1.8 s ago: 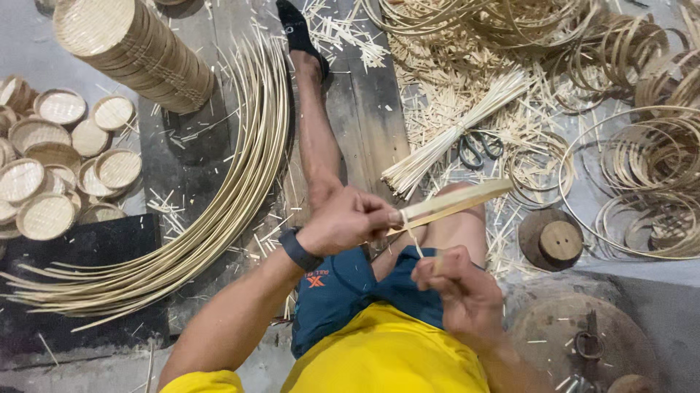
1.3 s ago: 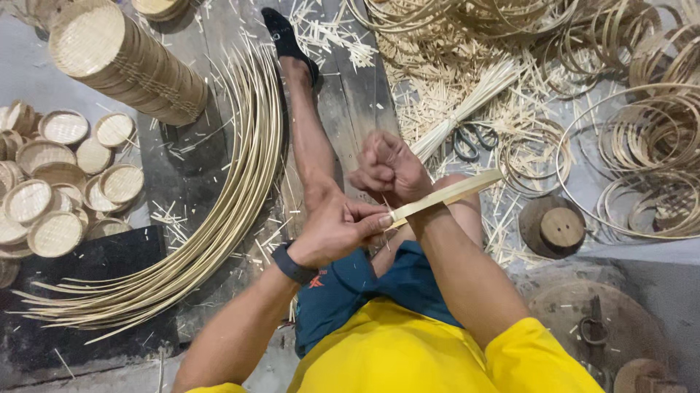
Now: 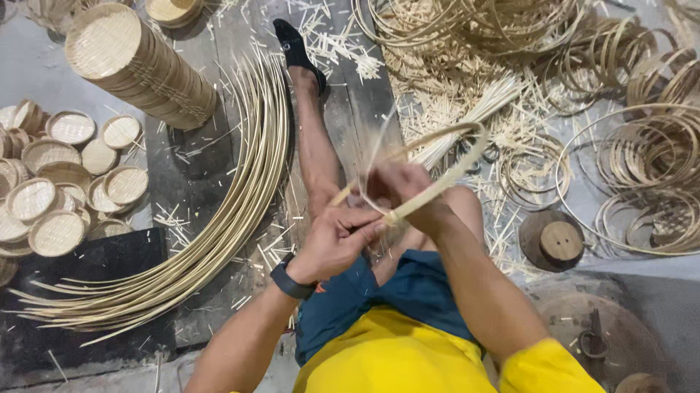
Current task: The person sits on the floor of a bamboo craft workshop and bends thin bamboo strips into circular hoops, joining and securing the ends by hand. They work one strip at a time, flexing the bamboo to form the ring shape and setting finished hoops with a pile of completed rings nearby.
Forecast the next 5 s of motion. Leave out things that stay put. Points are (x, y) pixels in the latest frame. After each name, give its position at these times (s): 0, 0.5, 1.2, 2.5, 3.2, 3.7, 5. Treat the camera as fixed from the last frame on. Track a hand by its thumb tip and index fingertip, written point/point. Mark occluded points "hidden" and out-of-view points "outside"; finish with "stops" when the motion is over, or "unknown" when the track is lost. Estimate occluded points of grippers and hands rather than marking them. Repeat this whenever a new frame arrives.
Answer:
wide bamboo strip hoop: (407, 177) (372, 158) (375, 177) (388, 177) (354, 133) (371, 303) (260, 237)
thin bamboo binding strip: (370, 169) (386, 218) (346, 181) (359, 203) (283, 203) (318, 206) (369, 185)
left hand: (383, 228)/(391, 219) (370, 201)/(375, 200) (376, 224)/(382, 216) (373, 223)/(386, 219) (285, 219)/(274, 213) (310, 211)/(316, 203) (359, 181)/(368, 182)
right hand: (379, 174)/(367, 179) (405, 264)/(404, 260) (398, 233)/(394, 226) (387, 230)/(384, 213) (278, 200)/(273, 203) (316, 195)/(319, 190) (368, 200)/(372, 196)

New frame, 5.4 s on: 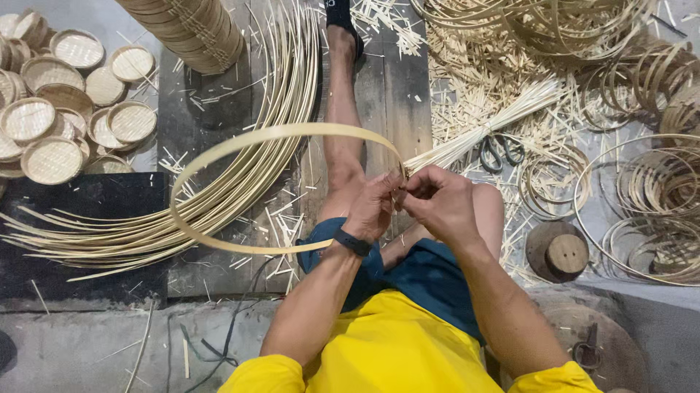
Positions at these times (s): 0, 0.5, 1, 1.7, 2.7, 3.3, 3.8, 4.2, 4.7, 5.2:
wide bamboo strip hoop: (287, 190) (313, 162) (317, 158) (340, 114) (459, 231) (462, 233) (448, 212) (414, 153) (410, 172) (411, 192)
thin bamboo binding strip: (402, 175) (412, 200) (414, 176) (412, 183) hidden hidden hidden hidden hidden hidden
left hand: (395, 175)/(402, 181) (405, 191)/(416, 203) (409, 190)/(414, 205) (385, 168)/(409, 190) (388, 164)/(393, 178) (379, 130)/(382, 181) (371, 144)/(371, 171) (299, 122)/(303, 148) (299, 138)/(308, 158) (306, 141)/(308, 166)
right hand: (398, 192)/(407, 191) (417, 200)/(410, 190) (425, 191)/(420, 185) (426, 189)/(429, 185) (412, 172)/(429, 148) (389, 180)/(415, 164) (430, 128)/(459, 131) (557, 105)/(512, 130) (523, 125)/(489, 138) (498, 122)/(480, 144)

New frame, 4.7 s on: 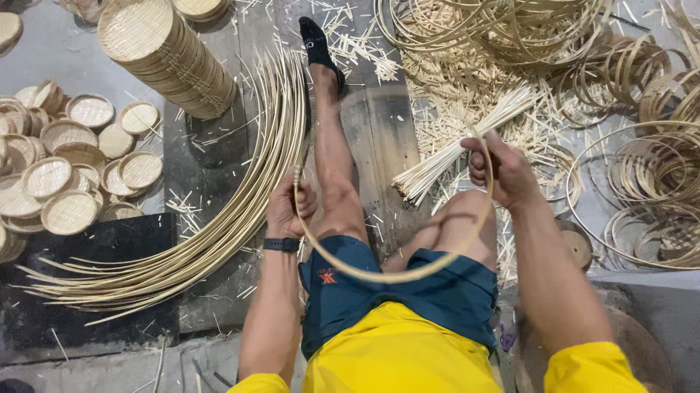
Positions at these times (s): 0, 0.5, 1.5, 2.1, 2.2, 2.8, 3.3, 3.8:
wide bamboo strip hoop: (394, 183) (398, 202) (404, 202) (394, 166) (398, 174) hidden hidden hidden
left hand: (289, 164)/(299, 181) (296, 167)/(299, 189) (309, 144)/(308, 165) (292, 145)/(299, 164) (298, 150)/(312, 164) (279, 198)/(263, 189) (263, 218)/(250, 207) (240, 198)/(227, 187)
right hand: (490, 128)/(462, 144) (468, 128)/(457, 150) (500, 135)/(484, 161) (483, 164)/(473, 168) (488, 176)/(477, 178) (580, 171)/(564, 176) (444, 246)/(448, 243) (440, 233)/(444, 229)

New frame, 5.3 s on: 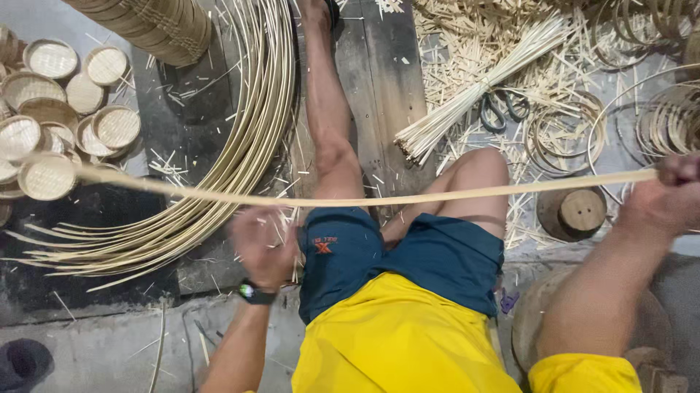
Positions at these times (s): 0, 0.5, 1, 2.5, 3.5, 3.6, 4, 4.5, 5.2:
wide bamboo strip hoop: (366, 202) (421, 202) (419, 204) (438, 202) (447, 200) (441, 206) (472, 177) (427, 149) (318, 104)
left hand: (282, 216)/(258, 205) (60, 150)/(78, 127) (341, 154)/(348, 158) (421, 199)/(420, 207) (426, 192)/(434, 202) (438, 183)/(447, 198) (403, 174)/(420, 182) (330, 168)/(348, 175) (239, 170)/(258, 169)
right hand: outside/(698, 152) (652, 146)/(664, 142) (523, 167)/(520, 147) (468, 207)/(453, 191) (465, 193)/(494, 175) (478, 185)/(514, 179) (539, 143)/(543, 130) (537, 84)/(516, 88) (402, 180)/(392, 172)

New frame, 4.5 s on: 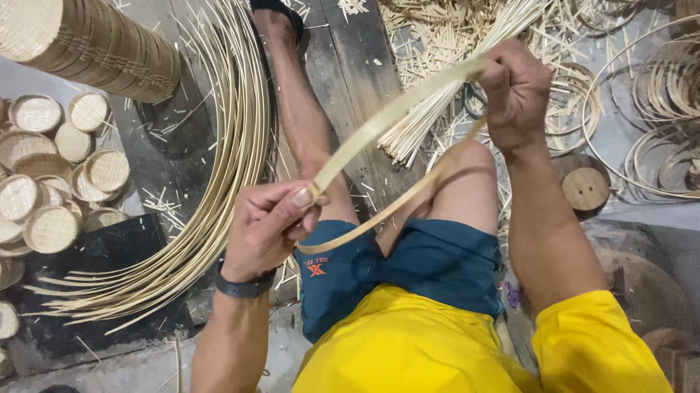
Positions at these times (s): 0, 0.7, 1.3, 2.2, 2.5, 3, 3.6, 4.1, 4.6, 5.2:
wide bamboo strip hoop: (394, 158) (279, 126) (378, 123) (400, 148) (409, 156) (404, 168) (405, 121) (391, 121) (390, 125) (414, 175)
thin bamboo binding strip: hidden hidden (368, 197) (375, 187) (386, 181) (406, 190) (415, 187) (422, 184) (413, 196) (389, 179)
left hand: (293, 196)/(315, 199) (210, 207)/(230, 202) (350, 205)/(360, 197) (375, 199)/(382, 188) (392, 203)/(399, 205) (400, 198)/(405, 196) (378, 195)/(386, 200) (359, 187)/(371, 181) (359, 189)/(371, 193) (398, 212)/(403, 212)
right hand: (499, 73)/(484, 76) (387, 182)/(375, 176) (380, 204)/(378, 193) (401, 173)/(405, 163) (388, 202)/(405, 189) (463, 145)/(429, 165) (698, 75)/(676, 81) (472, 204)/(476, 201) (461, 208)/(462, 207) (378, 156)/(390, 153)

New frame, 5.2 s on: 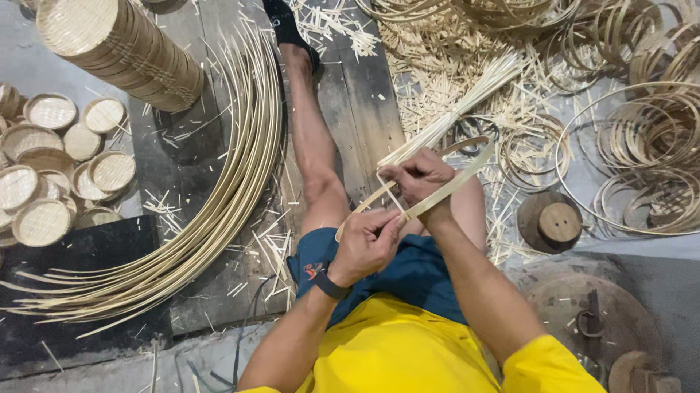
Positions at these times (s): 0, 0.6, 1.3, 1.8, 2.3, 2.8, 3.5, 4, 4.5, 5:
wide bamboo strip hoop: (416, 188) (406, 187) (429, 184) (383, 148) (424, 163) (358, 126) (377, 139) (368, 132) (355, 94) (389, 301)
thin bamboo binding strip: (390, 194) (391, 201) (391, 209) (296, 268) (376, 202) (342, 248) (296, 188) (364, 158) (359, 146) hidden
left hand: (400, 219)/(404, 220) (394, 203)/(398, 204) (391, 225)/(399, 219) (352, 190)/(359, 191) (384, 222)/(390, 216) (353, 184)/(359, 187) (367, 203)/(376, 198) (333, 187)/(324, 170) (314, 216)/(306, 206) (347, 207)/(346, 205)
right hand: (383, 174)/(393, 172) (414, 179)/(417, 184) (375, 148)/(372, 157) (391, 254)/(385, 255) (372, 153)/(362, 166) (386, 235)/(383, 237) (380, 206)/(378, 195) (354, 174)/(344, 174) (306, 192)/(303, 190) (344, 186)/(351, 180)

